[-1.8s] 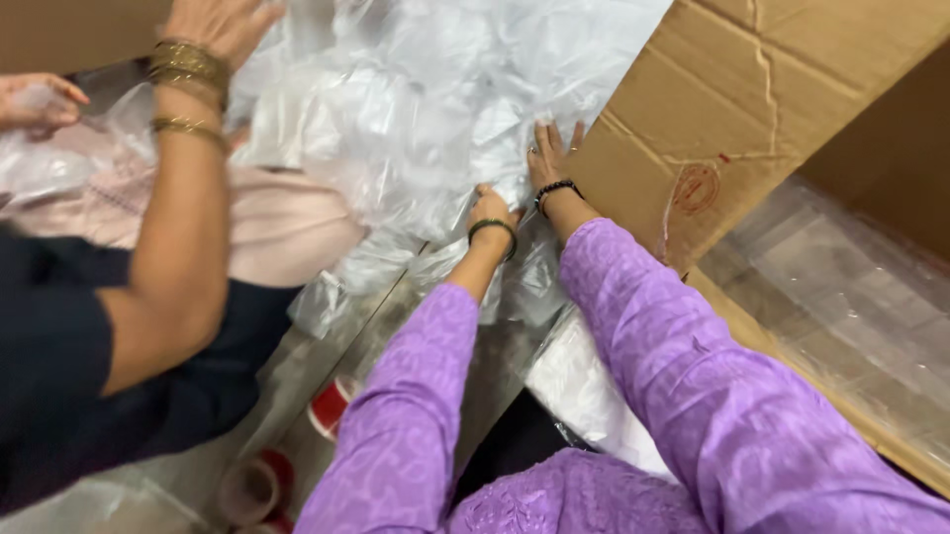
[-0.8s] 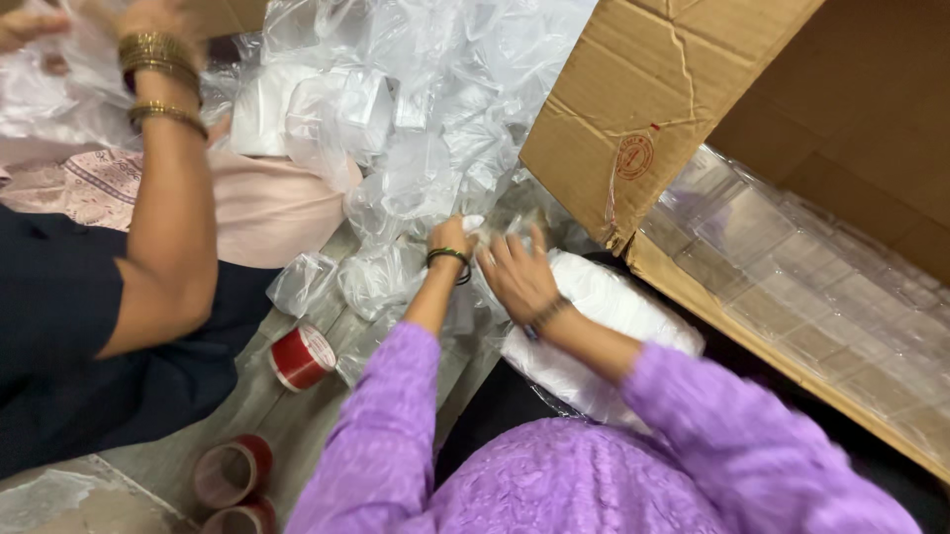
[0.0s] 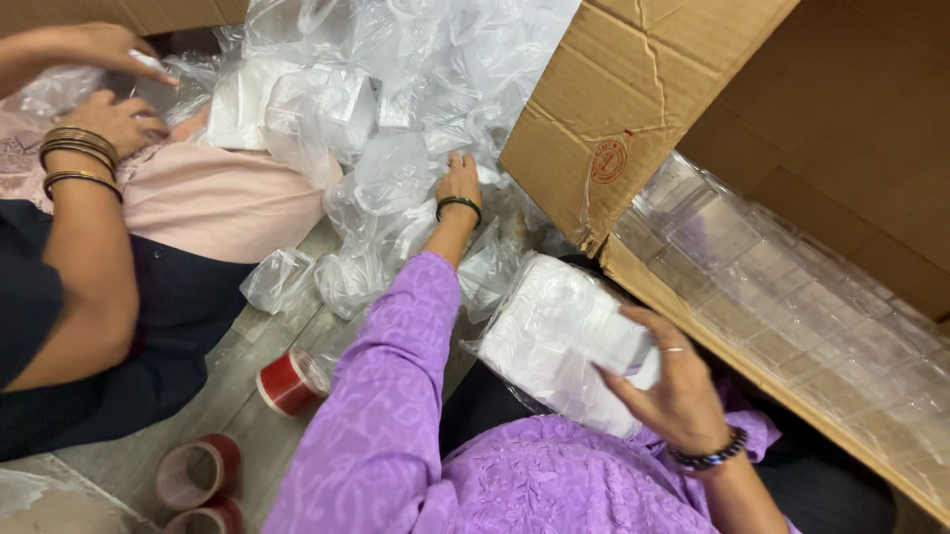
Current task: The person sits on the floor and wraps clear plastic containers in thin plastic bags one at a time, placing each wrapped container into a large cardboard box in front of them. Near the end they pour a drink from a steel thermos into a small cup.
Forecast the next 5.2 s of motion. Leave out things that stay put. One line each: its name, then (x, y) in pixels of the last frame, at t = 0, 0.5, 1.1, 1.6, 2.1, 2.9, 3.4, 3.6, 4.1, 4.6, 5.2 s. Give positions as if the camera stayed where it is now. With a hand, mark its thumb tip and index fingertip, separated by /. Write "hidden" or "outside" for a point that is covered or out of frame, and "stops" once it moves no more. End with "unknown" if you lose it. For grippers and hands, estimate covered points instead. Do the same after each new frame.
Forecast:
clear plastic container: (612, 341) (687, 294) (734, 315) (761, 280) (779, 285) (786, 284) (793, 287) (789, 287) (811, 286) (796, 251) (774, 199)
bunch of thin plastic bags: (475, 252) (444, 274) (392, 195) (424, 292) (414, 318) (503, 288) (516, 233) (509, 216) (542, 211) (673, 396) (459, 186)
large cardboard box: (779, 200) (779, 200) (779, 200) (779, 200) (779, 200) (779, 200) (779, 200) (779, 200) (773, 180) (817, 204) (832, 194)
left hand: (470, 177)/(466, 148) (469, 225)/(451, 211) (416, 125)/(405, 127) (436, 215)/(400, 214) (437, 261)/(427, 261) (494, 211)/(511, 221) (547, 189)/(515, 152) (513, 167)/(510, 162) (548, 144)/(506, 124) (694, 358)/(735, 342) (489, 138)/(470, 124)
right hand: (606, 372)/(637, 312) (675, 330)/(728, 288) (716, 344)/(769, 315) (762, 300)/(807, 290) (788, 306)/(808, 300) (798, 292)/(821, 293) (804, 293)/(827, 293) (802, 294)/(826, 294) (816, 293)/(844, 293) (907, 276)/outside (794, 228)/(803, 206)

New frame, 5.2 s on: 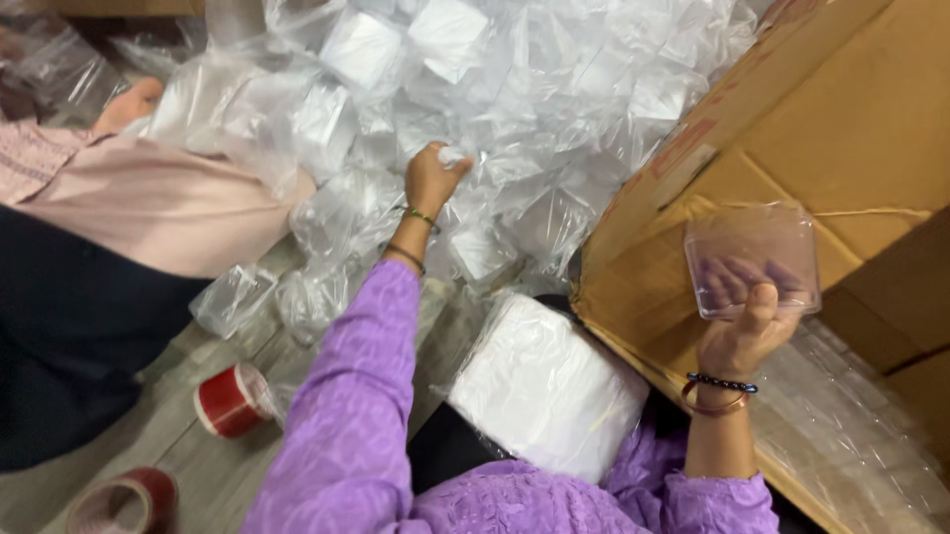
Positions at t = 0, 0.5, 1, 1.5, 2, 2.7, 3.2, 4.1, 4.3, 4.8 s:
clear plastic container: (751, 261) (736, 267) (733, 268) (733, 270) (730, 270) (720, 269) (708, 277) (762, 531) (729, 505) (692, 483)
bunch of thin plastic bags: (438, 208) (390, 229) (408, 207) (388, 219) (418, 195) (349, 223) (458, 261) (681, 496) (658, 491) (681, 457)
thin clear plastic bag: hidden hidden hidden hidden hidden hidden hidden (743, 431) (702, 436) (699, 402)
left hand: (472, 162)/(454, 145) (396, 151)/(390, 151) (437, 176)/(429, 150) (419, 149)/(406, 130) (473, 156)/(450, 146) (387, 136)/(371, 131) (475, 189)/(475, 175) (738, 473)/(725, 467) (723, 450)/(716, 437) (684, 465)/(714, 449)
right hand: (770, 294)/(776, 269) (762, 297)/(752, 272) (759, 296)/(747, 271) (757, 299)/(747, 273) (757, 301)/(743, 273) (747, 298)/(743, 268) (742, 309)/(739, 282) outside/(810, 509) outside/(776, 482) (716, 504)/(737, 467)

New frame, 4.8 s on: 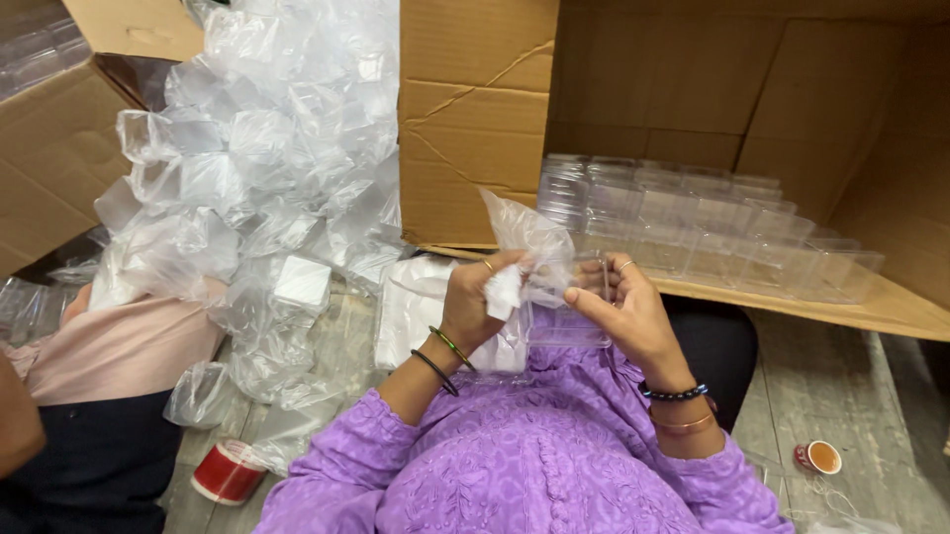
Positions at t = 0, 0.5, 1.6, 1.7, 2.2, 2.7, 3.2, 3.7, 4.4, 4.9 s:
clear plastic container: (570, 301) (561, 264) (316, 217) (305, 206) hidden hidden hidden hidden hidden hidden
bunch of thin plastic bags: (517, 274) (503, 334) (402, 317) (430, 327) (436, 330) (405, 398) hidden hidden hidden (304, 454)
thin clear plastic bag: (531, 240) (510, 239) (322, 226) (307, 211) hidden hidden hidden hidden hidden hidden
left hand: (525, 279)/(530, 254) (532, 316)/(522, 305) (405, 302)/(387, 290) (432, 315)/(413, 310) (443, 316)/(429, 315) (418, 327)/(416, 344) (450, 267)/(469, 282) (416, 242)/(448, 247) (430, 205)/(442, 204) (317, 383)/(309, 397)
right hand: (574, 296)/(584, 267) (564, 256)/(566, 252) (327, 189)/(318, 191) (339, 163)/(341, 165) (359, 142)/(399, 147) (355, 227)/(366, 186) (406, 219)/(466, 211) (418, 196)/(468, 200) (411, 188)/(455, 174) (315, 292)/(317, 246)

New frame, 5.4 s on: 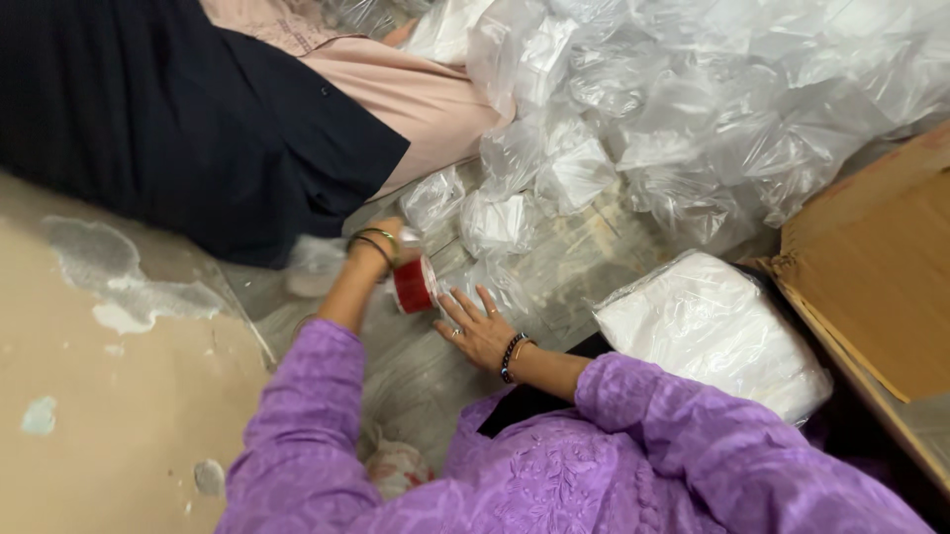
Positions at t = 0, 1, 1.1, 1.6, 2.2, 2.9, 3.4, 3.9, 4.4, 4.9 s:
bunch of thin plastic bags: (327, 264) (395, 238) (406, 234) (442, 230) (602, 225) (652, 287) (833, 450) (809, 510) (787, 516) (772, 496)
large cardboard box: (876, 297) (876, 297) (876, 297) (876, 297) (876, 297) outside outside stops
red tape roll: (414, 283) (349, 313) stops
bag-wrapped clear container: (432, 199) (476, 184) (478, 180) (522, 197) hidden hidden hidden hidden hidden hidden
bag-wrapped clear container: (497, 223) (572, 171) (569, 173) hidden hidden hidden hidden hidden hidden hidden
thin clear plastic bag: hidden hidden hidden hidden hidden hidden hidden hidden (822, 526) (799, 511)
left hand: (420, 263)/(398, 238) (471, 215)/(438, 173) (488, 206)/(452, 164) (520, 218)/(491, 182) (673, 173)/(638, 151) (714, 240)/(701, 221) (930, 400)/outside (875, 499)/(879, 467) (843, 519)/(824, 501) (823, 492)/(806, 472)
right hand: (462, 342)/(436, 324) (569, 250)/(574, 209) (580, 294)/(585, 254) (656, 375)/(662, 341) (915, 403)/outside (645, 287)/(665, 247) (847, 463)/(870, 430) (877, 522)/(882, 513) (861, 531)/(854, 517) (862, 511)/(839, 505)

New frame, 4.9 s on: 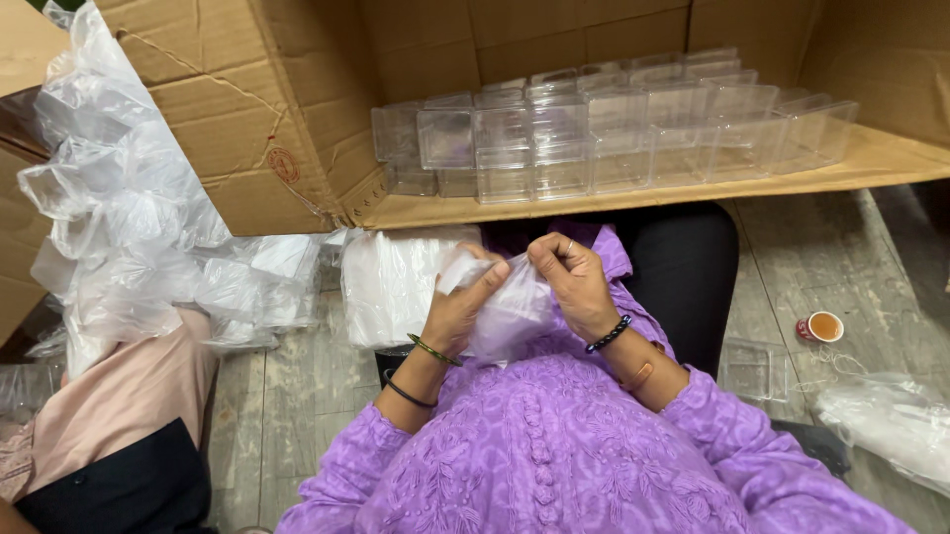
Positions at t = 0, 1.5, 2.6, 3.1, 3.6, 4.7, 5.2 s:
bunch of thin plastic bags: (502, 301) (481, 252) (404, 433) (285, 315) (418, 280) (462, 289) (475, 298)
clear plastic container: (503, 177) (499, 174) (455, 331) hidden hidden hidden hidden
thin clear plastic bag: (520, 289) (499, 200) (458, 330) hidden hidden hidden hidden
thin clear plastic bag: hidden hidden hidden hidden hidden (479, 260) (502, 264)
left hand: (499, 270)/(494, 270) (471, 146)/(468, 151) (401, 372)/(424, 339) (254, 250)/(245, 276) (377, 225)/(390, 198) (453, 237)/(448, 262) (473, 251)/(483, 268)
right hand: (536, 249)/(532, 260) (529, 149)/(532, 156) (412, 300)/(410, 299) (479, 270)/(480, 260) (436, 252)/(432, 227) (490, 229)/(491, 241) (524, 227)/(521, 246)

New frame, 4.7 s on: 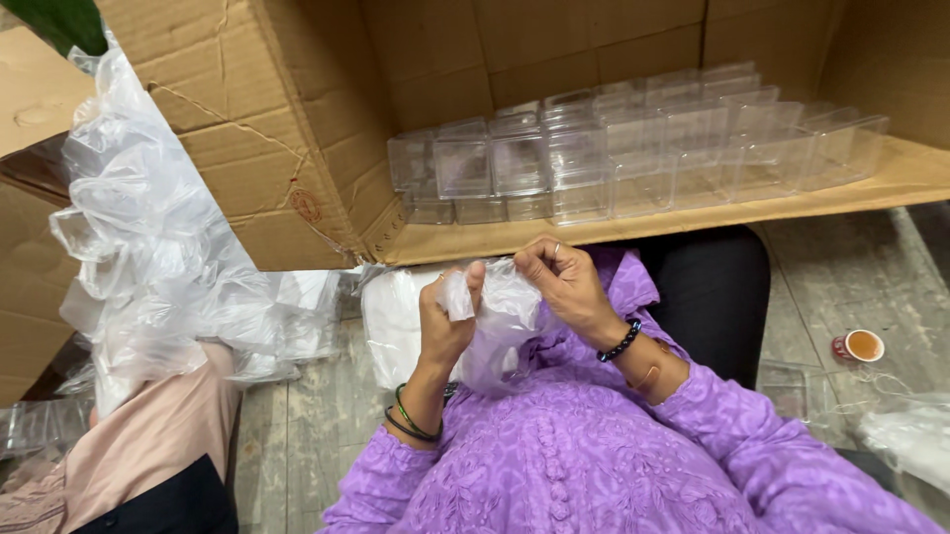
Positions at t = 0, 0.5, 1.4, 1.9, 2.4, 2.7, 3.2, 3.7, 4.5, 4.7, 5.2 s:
bunch of thin plastic bags: (493, 323) (506, 331) (533, 272) (439, 416) (394, 458) (276, 363) (366, 343) (468, 294) (504, 295) stops
clear plastic container: (580, 199) (580, 199) (569, 188) (442, 326) (394, 344) (199, 290) hidden hidden hidden hidden hidden
thin clear plastic bag: (509, 294) (532, 295) (559, 202) (444, 337) (400, 347) (210, 293) hidden hidden hidden hidden hidden
left hand: (481, 271)/(476, 295) (502, 283)/(511, 299) (533, 163)/(538, 180) (401, 309)/(406, 312) (363, 368)/(391, 358) (208, 301)/(251, 296) (331, 282)/(351, 264) (438, 234)/(451, 227) (516, 245)/(500, 242) (521, 249)/(519, 247) (525, 255)/(514, 246)
right hand: (521, 262)/(521, 274) (554, 257)/(551, 277) (599, 165)/(596, 173) (474, 303)/(473, 306) (436, 338)/(431, 333) (490, 307)/(493, 303) (500, 267)/(495, 254) (504, 288)/(526, 234) (541, 249)/(537, 247) (551, 251)/(547, 250) (563, 248)/(559, 250)

